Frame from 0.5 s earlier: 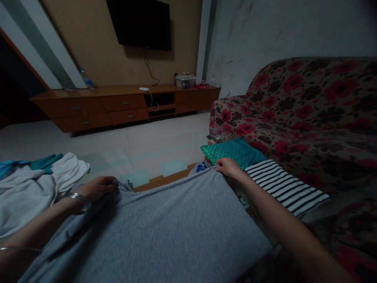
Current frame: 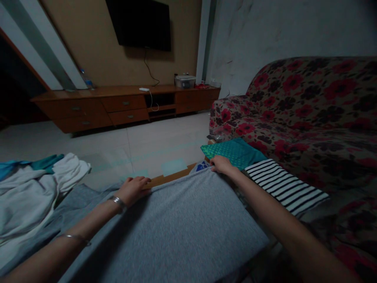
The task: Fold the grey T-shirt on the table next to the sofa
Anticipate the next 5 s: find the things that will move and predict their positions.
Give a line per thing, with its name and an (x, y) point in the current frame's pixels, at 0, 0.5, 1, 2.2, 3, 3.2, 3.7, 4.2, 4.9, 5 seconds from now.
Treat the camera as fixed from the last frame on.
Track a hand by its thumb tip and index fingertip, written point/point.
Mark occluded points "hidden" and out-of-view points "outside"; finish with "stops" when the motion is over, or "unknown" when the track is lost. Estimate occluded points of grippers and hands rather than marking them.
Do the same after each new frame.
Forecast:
grey T-shirt: (156, 234) (152, 230) (138, 226) (109, 256) (117, 270) (122, 266) (136, 240) (141, 272) outside outside
left hand: (147, 189)/(149, 184) (141, 191)/(136, 192) (143, 188)/(150, 179) outside/(153, 250) outside/(199, 259) outside/(219, 251) (257, 273)/(227, 235) outside unknown
right hand: (213, 169)/(211, 167) (210, 160)/(210, 161) (189, 157)/(188, 156) (203, 212)/(198, 198) (242, 210)/(247, 207) (242, 212)/(248, 207) (244, 211)/(246, 205) (250, 221)/(249, 212) unknown

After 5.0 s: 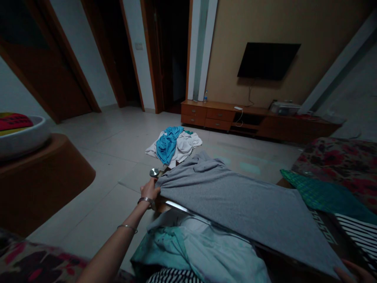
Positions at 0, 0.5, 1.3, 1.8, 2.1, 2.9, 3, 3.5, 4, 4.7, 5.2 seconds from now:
grey T-shirt: (233, 200) (224, 197) (216, 182) (221, 187) (221, 189) (218, 199) (218, 197) (211, 188) (210, 189) (214, 193) (212, 187)
left hand: (158, 188)/(158, 181) (165, 185)/(163, 186) (167, 184)/(165, 171) (160, 183)/(160, 178) (158, 182)/(158, 180) (168, 174)/(167, 174) (167, 175)/(166, 175) (164, 176)/(164, 177) stops

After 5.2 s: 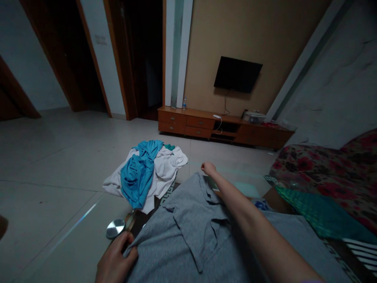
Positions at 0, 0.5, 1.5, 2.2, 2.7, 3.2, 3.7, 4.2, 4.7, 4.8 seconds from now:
grey T-shirt: (218, 248) (233, 261) (223, 254) (215, 238) (222, 244) (244, 253) (243, 245) stops
left hand: (133, 247)/(132, 247) (134, 246)/(133, 245) (132, 249)/(131, 249) (132, 247)/(131, 248) (136, 242)/(134, 238) (158, 223)/(162, 214) (207, 204)/(205, 193) stops
right hand: (202, 170)/(200, 170) (220, 189)/(221, 187) (205, 175)/(201, 175) (198, 173)/(196, 171) (203, 166)/(203, 167) (229, 192)/(227, 193) (230, 188)/(222, 182) (224, 180)/(226, 182) unknown

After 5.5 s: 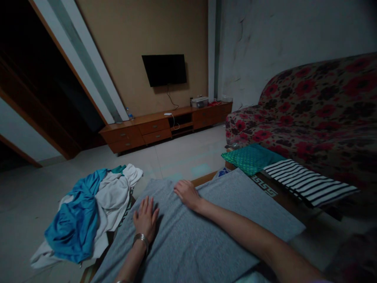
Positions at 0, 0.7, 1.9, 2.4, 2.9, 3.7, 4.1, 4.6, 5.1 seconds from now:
grey T-shirt: (197, 228) (188, 244) (192, 259) (171, 222) (177, 238) (206, 267) (206, 267) (208, 273) (208, 275)
left hand: (156, 210)/(152, 200) (140, 226)/(138, 213) outside/(122, 264) (156, 255)/(158, 226) (156, 253)/(157, 227) (133, 271)/(139, 253) (122, 265)/(117, 251) (123, 258)/(114, 244) (144, 265)/(138, 247)
right hand: (175, 192)/(176, 189) (241, 192)/(238, 182) (235, 200)/(232, 196) (147, 195)/(151, 189) (143, 190)/(142, 189) outside unknown

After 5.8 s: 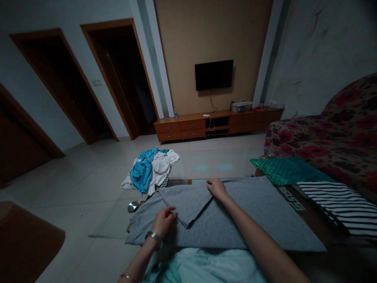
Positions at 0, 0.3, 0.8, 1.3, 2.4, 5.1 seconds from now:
grey T-shirt: (215, 216) (217, 214) (217, 214) (217, 214) (216, 200) (224, 211)
left hand: (175, 212)/(178, 205) (187, 190)/(184, 182) (172, 192)/(167, 185) (185, 208)/(190, 200) (210, 182)/(210, 181) (151, 201)/(148, 193)
right hand: (207, 185)/(205, 181) (195, 188)/(196, 180) (196, 192)/(198, 183) (208, 204)/(208, 195) (211, 180)/(209, 179) (313, 236)/(316, 234)

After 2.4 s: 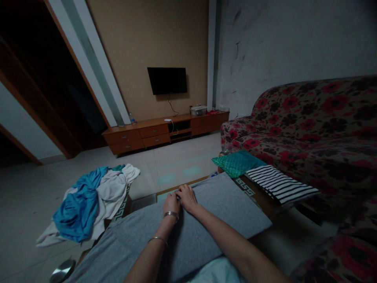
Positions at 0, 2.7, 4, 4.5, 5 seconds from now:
grey T-shirt: (180, 228) (188, 246) hidden (238, 194) (230, 232)
left hand: (176, 199)/(177, 197) (93, 258)/(88, 247) unknown
right hand: (177, 195)/(175, 195) (265, 222)/(267, 218) unknown

